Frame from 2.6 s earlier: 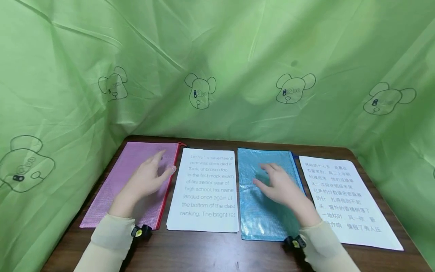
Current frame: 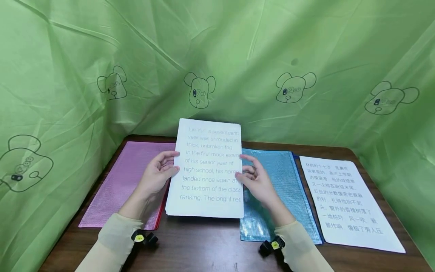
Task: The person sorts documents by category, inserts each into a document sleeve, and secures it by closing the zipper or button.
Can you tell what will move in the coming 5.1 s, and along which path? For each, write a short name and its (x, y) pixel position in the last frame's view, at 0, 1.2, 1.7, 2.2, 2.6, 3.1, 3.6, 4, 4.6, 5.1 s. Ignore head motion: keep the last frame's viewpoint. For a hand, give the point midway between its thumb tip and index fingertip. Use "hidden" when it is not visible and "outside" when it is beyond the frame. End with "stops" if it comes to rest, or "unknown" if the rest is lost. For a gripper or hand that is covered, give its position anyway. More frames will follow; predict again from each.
stack of papers with English text: (207, 168) (214, 172) (223, 184) (225, 185) (225, 185) (224, 185) (223, 185) (224, 184) (223, 181) (215, 188)
left hand: (177, 162) (181, 165) (167, 171) (167, 180) (166, 182) (165, 182) (164, 182) (164, 179) (164, 173) (165, 169)
right hand: (237, 166) (239, 170) (243, 178) (245, 180) (245, 180) (244, 181) (244, 180) (244, 180) (244, 177) (235, 180)

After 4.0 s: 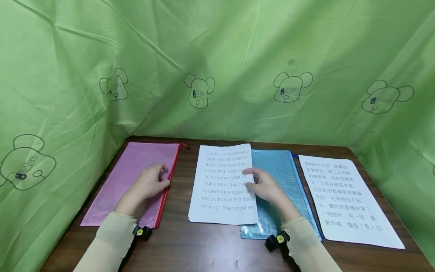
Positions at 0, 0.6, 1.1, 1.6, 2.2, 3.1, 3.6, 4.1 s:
pink zipper document sleeve: (135, 184) (134, 184) (140, 183) (144, 184) (146, 183) (152, 181) stops
stack of papers with English text: (224, 183) (224, 179) (215, 185) (208, 184) (198, 176) (179, 176) (166, 179) (165, 179)
left hand: (165, 177) (165, 172) (166, 167) (168, 169) (170, 169) (173, 166) stops
right hand: (244, 178) (244, 175) (236, 177) (226, 174) (215, 163) (194, 166) (181, 171) (187, 169)

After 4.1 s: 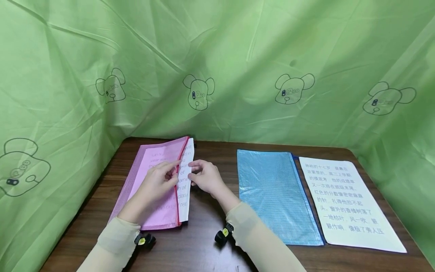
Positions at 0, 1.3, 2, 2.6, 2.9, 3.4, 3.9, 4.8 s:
pink zipper document sleeve: (154, 184) (154, 186) (154, 186) (155, 186) (157, 188) (163, 189) (159, 192) (159, 194)
stack of papers with English text: (164, 183) (156, 186) (156, 187) (157, 186) (157, 189) (163, 190) (159, 193) (159, 195)
left hand: (175, 169) (177, 171) (177, 173) (179, 174) (183, 172) (192, 146) (194, 149) (187, 146)
right hand: (186, 171) (196, 158) (193, 147) (200, 148) (203, 152) (203, 153) (204, 151) (201, 160)

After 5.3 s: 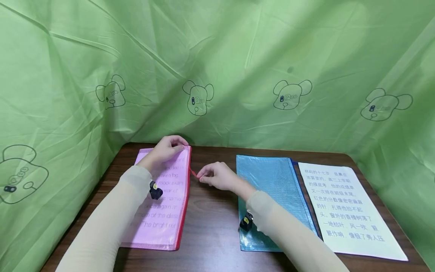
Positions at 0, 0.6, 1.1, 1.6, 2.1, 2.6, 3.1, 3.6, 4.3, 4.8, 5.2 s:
pink zipper document sleeve: (156, 196) (156, 193) (156, 192) (152, 191) (146, 192) (139, 195) stops
stack of papers with English text: (156, 196) (156, 193) (156, 193) (152, 192) (146, 193) (139, 195) stops
stack of papers with Chinese text: (347, 209) (347, 209) (347, 209) (347, 209) (347, 209) (347, 209) (347, 209) (347, 209) (346, 207) (350, 209) (352, 199)
left hand: (183, 146) (175, 138) (162, 135) (165, 136) (176, 145) (176, 144) (225, 150) (297, 174) (322, 200) (322, 202) (316, 195)
right hand: (198, 180) (202, 204) (211, 230) (212, 216) (222, 208) (262, 194) (317, 185) (365, 188) (369, 197) unknown

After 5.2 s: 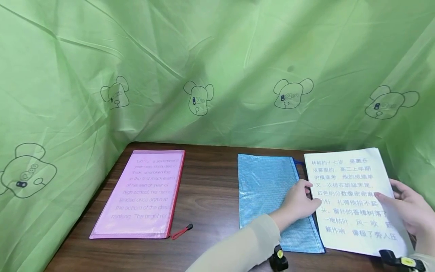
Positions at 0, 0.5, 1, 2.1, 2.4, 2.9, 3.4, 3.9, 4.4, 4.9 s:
blue zipper document sleeve: (275, 202) (275, 202) (275, 202) (275, 202) (275, 202) (267, 200) (240, 189) (241, 184) stops
stack of papers with Chinese text: (353, 199) (353, 190) (350, 184) (296, 178) (315, 180) (331, 183) (330, 180) (329, 179) (327, 180) (325, 182)
left hand: (317, 195) (309, 183) (306, 176) (262, 169) (273, 182) (274, 205) (246, 198) (256, 182) (270, 190) (267, 189)
right hand: (377, 185) (382, 178) (380, 171) (324, 171) (342, 173) (358, 176) (358, 176) (358, 176) (357, 177) (354, 178)

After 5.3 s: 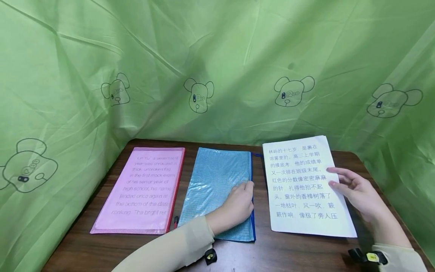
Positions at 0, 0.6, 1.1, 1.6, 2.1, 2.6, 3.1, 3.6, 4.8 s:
stack of papers with Chinese text: (304, 185) (305, 186) (308, 194) (295, 193) (283, 188) (285, 187) (283, 187) (284, 186) (287, 184)
left hand: (251, 195) (251, 187) (248, 183) (250, 184) (250, 185) (251, 186) stops
right hand: (329, 177) (330, 177) (330, 177) (315, 178) (304, 174) (305, 173) (301, 171) (304, 170) (307, 168)

